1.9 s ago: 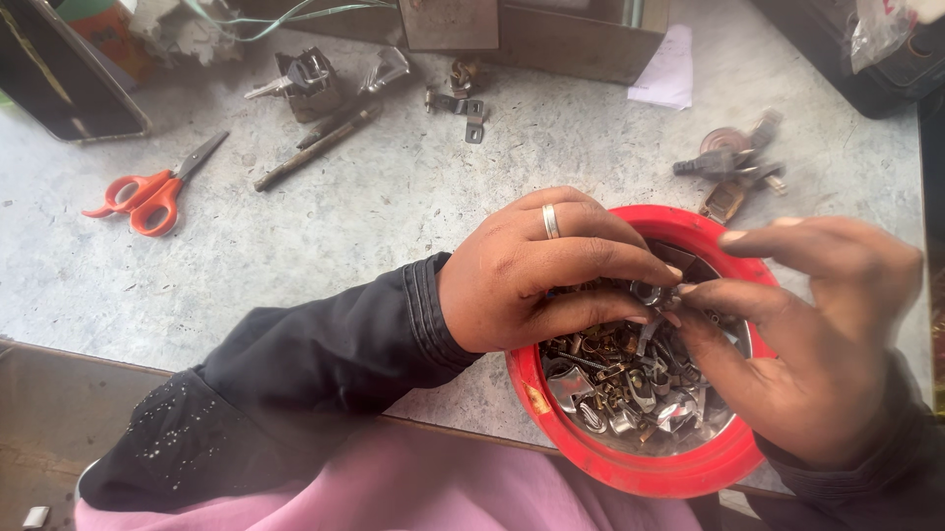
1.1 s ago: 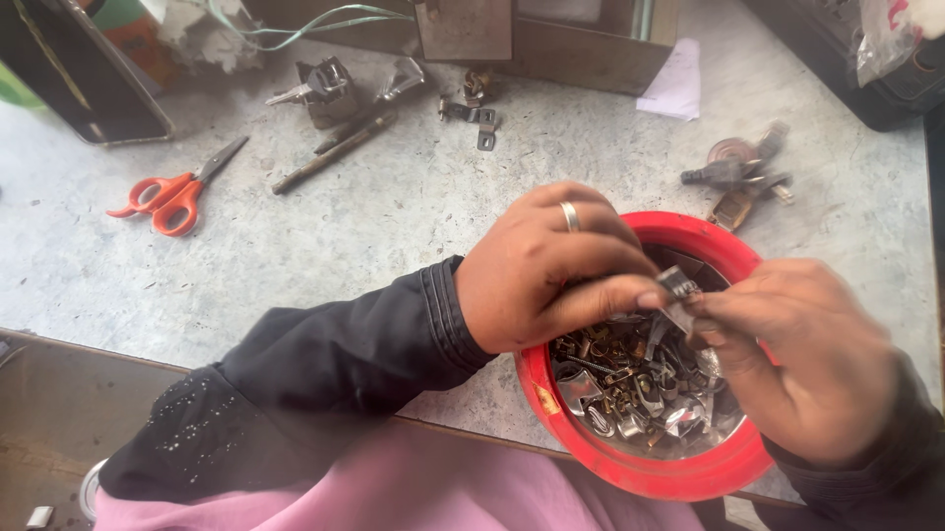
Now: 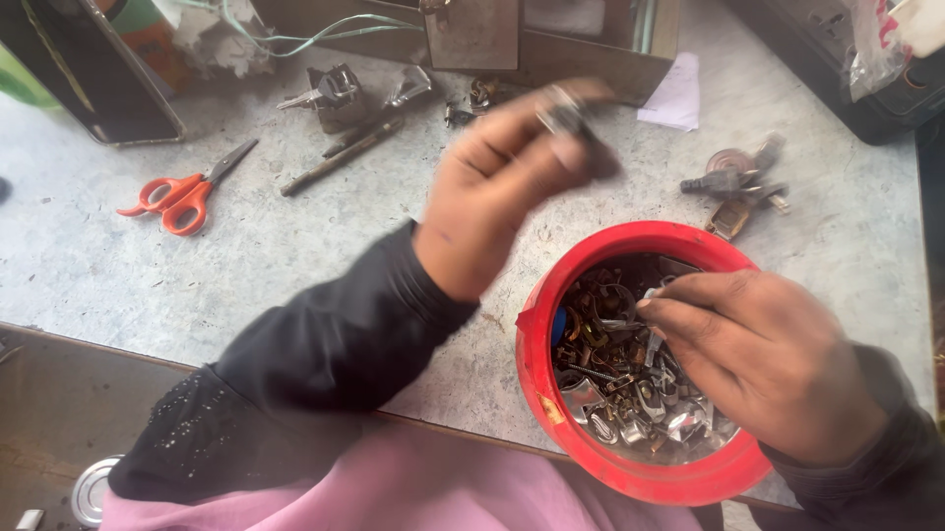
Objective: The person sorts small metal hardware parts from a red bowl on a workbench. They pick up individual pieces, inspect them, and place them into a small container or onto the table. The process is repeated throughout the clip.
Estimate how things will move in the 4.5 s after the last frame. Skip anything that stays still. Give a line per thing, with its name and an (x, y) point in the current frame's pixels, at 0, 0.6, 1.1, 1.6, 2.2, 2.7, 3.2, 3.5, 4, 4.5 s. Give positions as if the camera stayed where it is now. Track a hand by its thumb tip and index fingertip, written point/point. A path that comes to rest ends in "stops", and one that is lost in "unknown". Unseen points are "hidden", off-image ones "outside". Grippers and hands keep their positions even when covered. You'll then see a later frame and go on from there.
round silver metal fitting: (563, 117) (444, 5) (483, 26) (525, 77) (664, 303) (699, 292) (680, 288) stops
small black piece with thin wire: hidden hidden hidden hidden hidden hidden (551, 222) (535, 190) (512, 144) (449, 121)
left hand: (555, 137)/(580, 90) (464, 47)/(469, 10) (462, 40)/(465, 16) (527, 101)/(531, 74) (635, 320)/(664, 283) (627, 279)/(646, 254) (557, 158)/(560, 152) (473, 49)/(470, 37) (481, 62)/(480, 45) (468, 76)/(469, 67)
right hand: (666, 337)/(653, 301) (653, 338)/(645, 308) (652, 338)/(645, 308) (657, 337)/(652, 301) (665, 342)/(695, 295) (700, 320)/(738, 279) (685, 312)/(716, 274) (679, 316)/(706, 269) (680, 316)/(702, 277) (678, 319)/(698, 279)

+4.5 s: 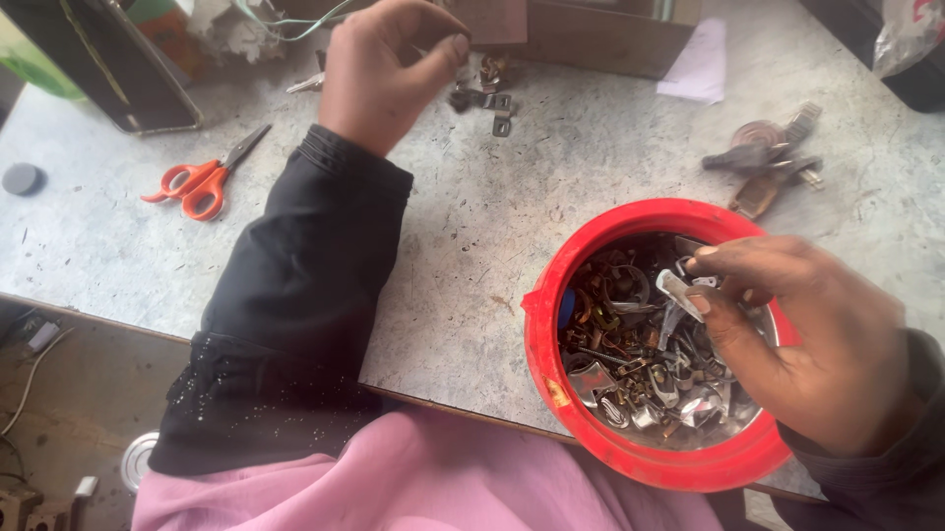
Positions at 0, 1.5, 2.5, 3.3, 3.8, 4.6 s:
red bowl of metal parts: (666, 344) (650, 301) (635, 300) (644, 302) stops
small black piece with thin wire: (461, 100) (689, 117) stops
left hand: (475, 50)/(477, 41) (583, 208)/(646, 169) (625, 198)/(672, 166) (642, 233)/(685, 160) (652, 284)/(696, 179) (648, 249)/(666, 212)
right hand: (696, 300)/(717, 257) (797, 171)/(793, 139) (685, 299)/(656, 247) (673, 272)/(666, 221) (692, 277)/(711, 226) (717, 267)/(756, 214)

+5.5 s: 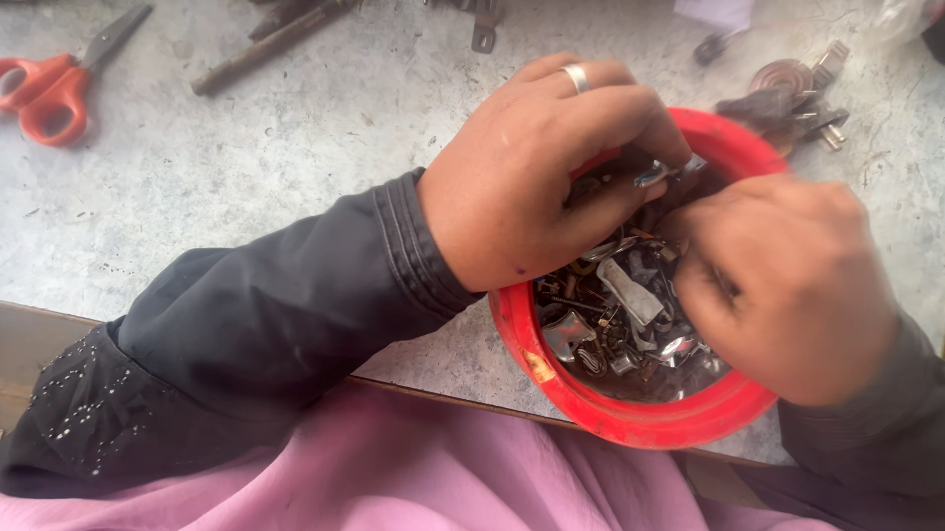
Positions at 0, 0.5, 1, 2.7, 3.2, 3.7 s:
black connector with colored wires: (672, 176) (687, 205) (702, 214) (677, 197) (675, 195) hidden
left hand: (643, 188)/(665, 158) (664, 227)/(682, 184) (672, 264)/(708, 214) unknown
right hand: (692, 256)/(680, 228) (707, 247)/(708, 211) (723, 251)/(770, 199) (688, 245)/(710, 209) (685, 244)/(705, 211) (677, 272)/(656, 244)

